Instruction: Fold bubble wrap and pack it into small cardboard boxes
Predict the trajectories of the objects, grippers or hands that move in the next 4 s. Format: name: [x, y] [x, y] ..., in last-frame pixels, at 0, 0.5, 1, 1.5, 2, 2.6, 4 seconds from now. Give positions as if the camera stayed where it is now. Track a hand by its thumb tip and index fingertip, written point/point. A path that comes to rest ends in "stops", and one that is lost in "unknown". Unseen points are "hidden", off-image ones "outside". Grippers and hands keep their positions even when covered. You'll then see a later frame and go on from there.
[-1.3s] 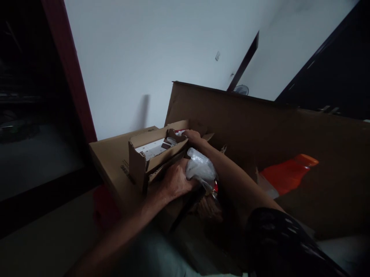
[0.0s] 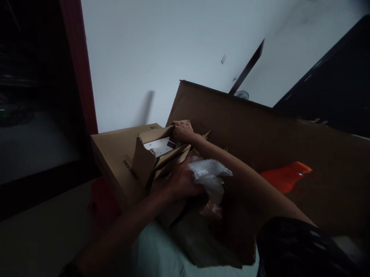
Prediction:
bunch of bubble wrap sheets: [210, 177] [182, 145] outside outside [289, 233] [275, 228] [323, 248]
small folded bubble wrap piece: [182, 125] [263, 182] outside outside hidden hidden hidden
left hand: [207, 186]/[204, 173] [197, 177]/[198, 171] outside outside [306, 265]/[292, 227] [279, 243]/[275, 223] outside
right hand: [174, 135]/[172, 135] [302, 182]/[296, 187] outside outside outside/[318, 259] [302, 268]/[302, 254] outside

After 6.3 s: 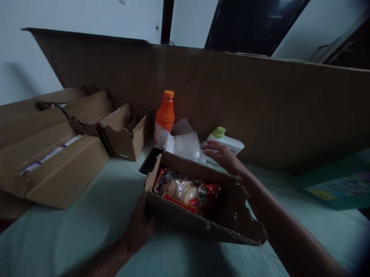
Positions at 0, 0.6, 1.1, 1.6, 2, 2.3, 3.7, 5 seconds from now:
cardboard box with shiny snack bag: [199, 200] [196, 199] [191, 201] [205, 179] [197, 177] [199, 184] stops
long bubble wrap sheet: hidden hidden outside outside outside outside [205, 273] outside
left hand: [157, 213]/[156, 192] [156, 213]/[154, 191] [156, 214]/[153, 191] [172, 191]/[170, 171] [162, 192]/[157, 170] [164, 257]/[171, 232] [173, 249]/[175, 245] outside

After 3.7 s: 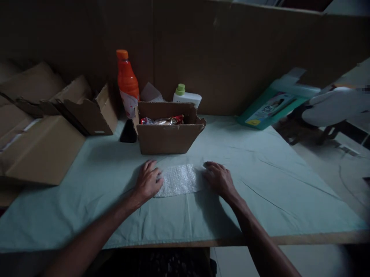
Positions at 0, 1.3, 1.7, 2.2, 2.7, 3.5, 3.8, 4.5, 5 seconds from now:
long bubble wrap sheet: [181, 179] [162, 185] [164, 186] [160, 195] [158, 192] [152, 193] [142, 208] [150, 207] [180, 185]
left hand: [161, 179]/[161, 176] [151, 212]/[160, 203] [154, 202]/[161, 199] [155, 202]/[161, 197] [154, 207]/[158, 197] [140, 203]/[137, 189] [144, 212]/[139, 190] [146, 204]/[145, 190] [146, 137]/[150, 127]
right hand: [206, 173]/[205, 171] [171, 197]/[170, 183] [175, 202]/[176, 188] [173, 209]/[172, 198] [168, 208]/[164, 202] [164, 200]/[159, 194] [157, 212]/[152, 207] [160, 212]/[161, 202] [194, 186]/[191, 183]

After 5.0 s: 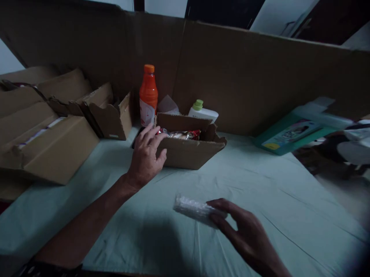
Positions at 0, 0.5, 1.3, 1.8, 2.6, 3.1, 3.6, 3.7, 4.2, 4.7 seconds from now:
cardboard box with shiny snack bag: [186, 142] [186, 143] [185, 144] [218, 184] [207, 186] [251, 174] [286, 163] stops
long bubble wrap sheet: [198, 211] hidden hidden hidden [232, 217] hidden hidden hidden hidden hidden
left hand: [162, 149]/[168, 139] [164, 159]/[169, 157] [161, 159]/[154, 141] [183, 185]/[180, 165] [187, 195]/[178, 167] [204, 220]/[213, 203] [204, 219]/[212, 209] [204, 219]/[212, 209] [206, 275]/[211, 260] [107, 143]/[113, 130]
right hand: [213, 214]/[207, 208] [209, 141]/[207, 145] [209, 163]/[208, 154] [244, 225]/[246, 221] [228, 237]/[272, 209] unknown

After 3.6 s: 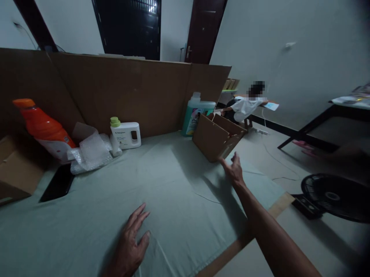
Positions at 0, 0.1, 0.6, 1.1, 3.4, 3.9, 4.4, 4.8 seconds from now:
cardboard box with red packets: [18, 169] [18, 169] [18, 169] [18, 169] [32, 217] [121, 187] [128, 178] [125, 178]
left hand: [143, 230]/[149, 214] [143, 229]/[150, 213] outside/[154, 271] outside outside outside/[29, 253] [26, 227]/[56, 209] unknown
right hand: [217, 161]/[225, 155] [210, 175]/[212, 170] [129, 218]/[124, 208] outside outside/[25, 247] [126, 204]/[127, 201] [125, 163]/[129, 164] [94, 136]/[94, 136]

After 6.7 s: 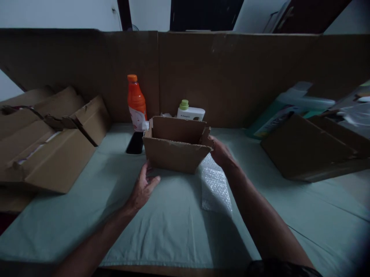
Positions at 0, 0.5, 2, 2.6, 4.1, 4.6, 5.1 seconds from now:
cardboard box with red packets: [176, 145] hidden [173, 146] [171, 139] stops
rectangular bubble wrap sheet: [215, 185] [215, 185] [215, 185] [211, 174] [175, 220] [174, 216] [169, 234]
right hand: [205, 138]/[198, 139] [203, 187]/[199, 185] [193, 165]/[192, 155] [212, 206]/[206, 200] [193, 246]/[188, 231] [186, 240]/[177, 233] [178, 239]/[175, 236]

